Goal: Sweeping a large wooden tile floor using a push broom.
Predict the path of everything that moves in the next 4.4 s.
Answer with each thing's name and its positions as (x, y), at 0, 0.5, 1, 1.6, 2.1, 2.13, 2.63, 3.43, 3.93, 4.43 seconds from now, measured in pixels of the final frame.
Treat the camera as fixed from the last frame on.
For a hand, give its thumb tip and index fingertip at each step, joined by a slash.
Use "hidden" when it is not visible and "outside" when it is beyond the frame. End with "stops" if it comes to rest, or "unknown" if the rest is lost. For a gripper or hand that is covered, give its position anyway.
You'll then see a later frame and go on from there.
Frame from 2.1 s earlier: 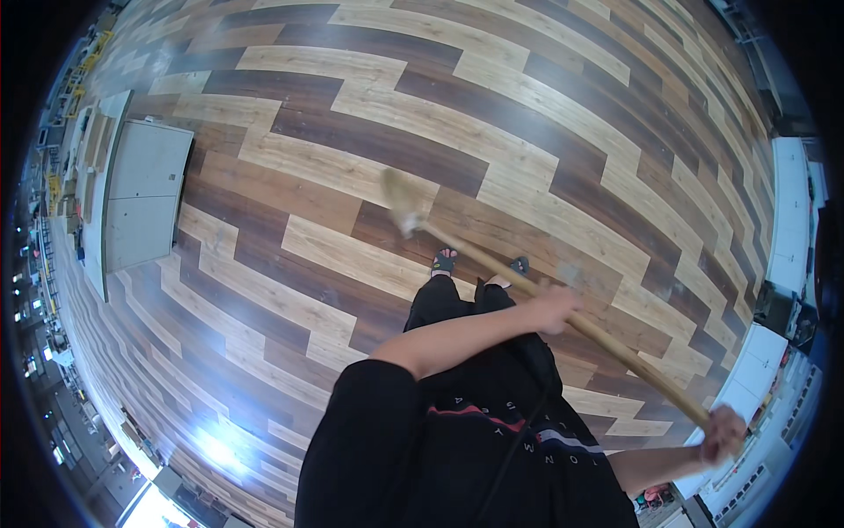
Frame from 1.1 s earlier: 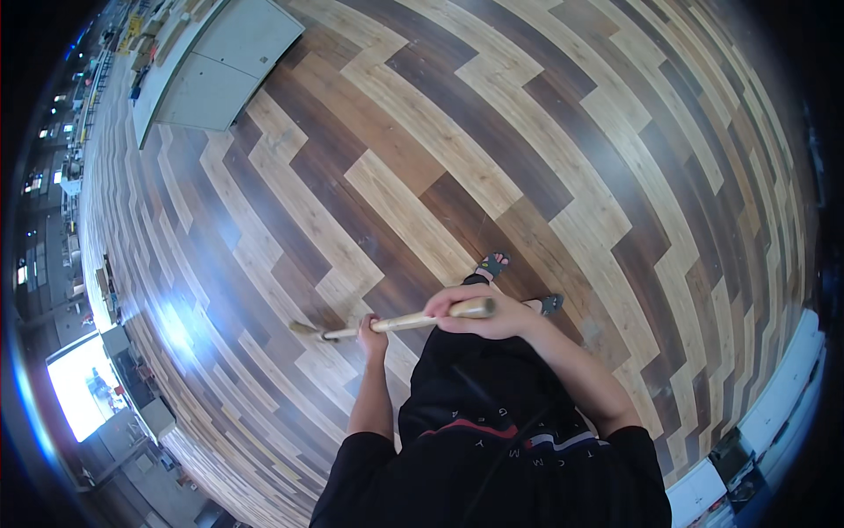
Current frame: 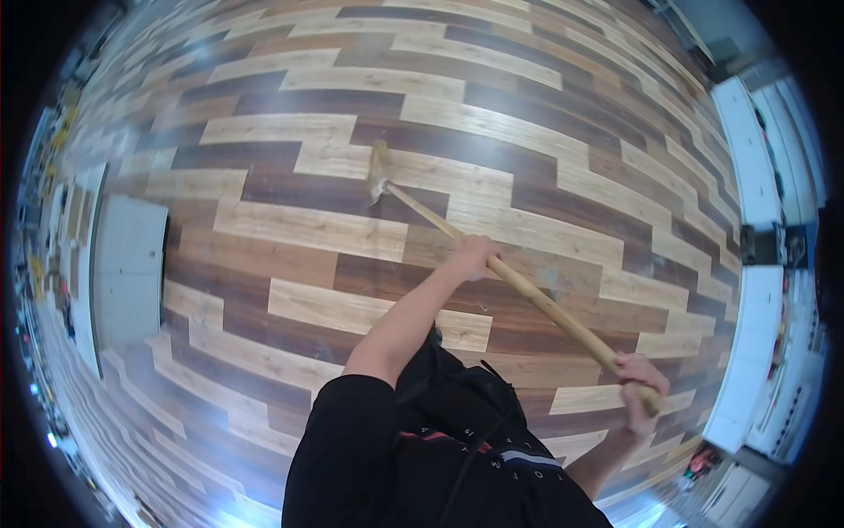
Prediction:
wooden-handled broom: (501, 269) (457, 418) (260, 396) (222, 295) (150, 335) (146, 338) (181, 275) (121, 310) (143, 241) (98, 261)
left hand: (483, 268)/(493, 260) (424, 383)/(426, 376) (256, 396)/(257, 391) (268, 289)/(269, 275) (184, 328)/(180, 323) (184, 333)/(181, 330) (217, 276)/(216, 267) (160, 325)/(159, 316) (173, 250)/(172, 241) (119, 256)/(116, 243)
right hand: (624, 382)/(622, 374) outside/(609, 515) (230, 416)/(233, 410) (134, 445)/(184, 443) (73, 333)/(91, 316) (83, 319)/(102, 312) (136, 187)/(143, 196) (88, 263)/(90, 263) (77, 174)/(88, 187) unknown

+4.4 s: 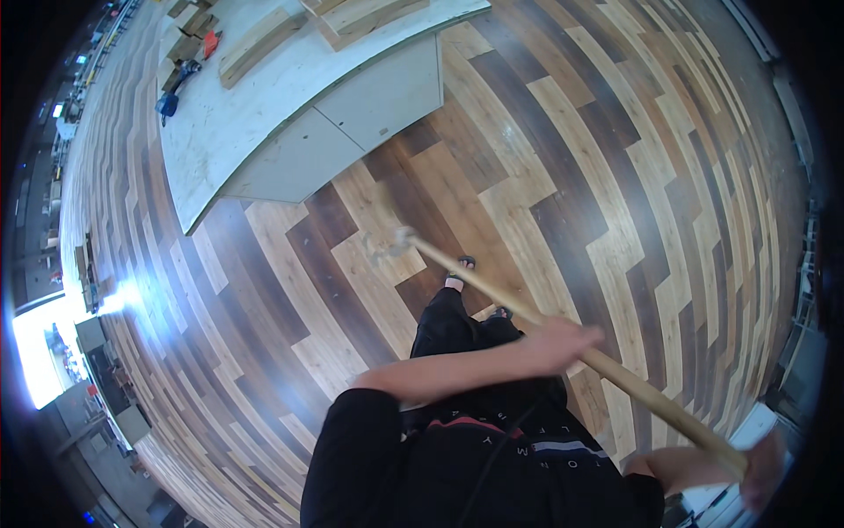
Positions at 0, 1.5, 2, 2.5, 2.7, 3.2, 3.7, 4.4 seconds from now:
wooden-handled broom: (538, 318) (450, 246) (591, 257) (566, 315) (446, 274) (601, 298) (589, 334) (626, 282)
left hand: (567, 350)/(584, 337) (434, 252)/(438, 243) (552, 244)/(571, 241) (540, 301)/(546, 296) (416, 268)/(417, 264) (576, 293)/(588, 289) (566, 327)/(586, 309) (601, 273)/(618, 267)
right hand: (756, 485)/(750, 460) (621, 315)/(617, 325) (693, 404)/(679, 409) (695, 517)/(678, 516) (566, 336)/(563, 329) (726, 436)/(724, 430) unknown

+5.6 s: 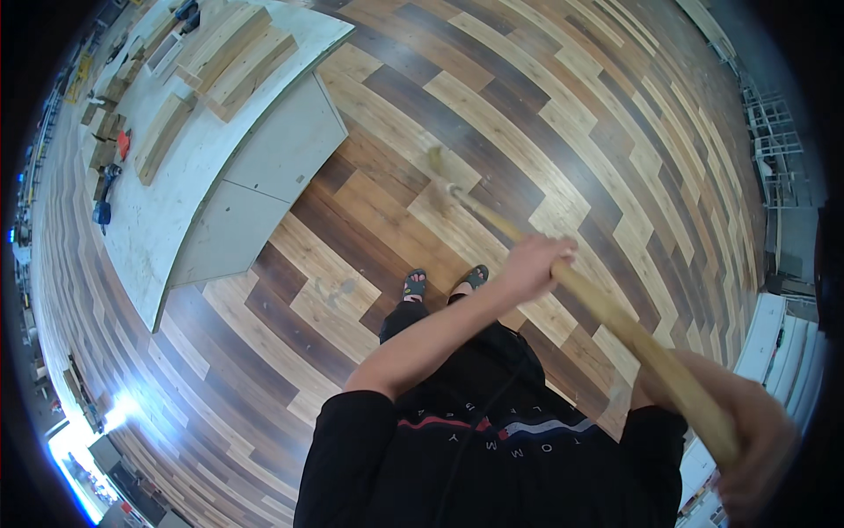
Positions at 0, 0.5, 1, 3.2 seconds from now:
wooden-handled broom: (567, 275) (543, 325) (460, 346) (540, 301)
left hand: (567, 268)/(573, 255) (536, 313)/(549, 303) (475, 316)/(475, 302) (514, 286)/(523, 272)

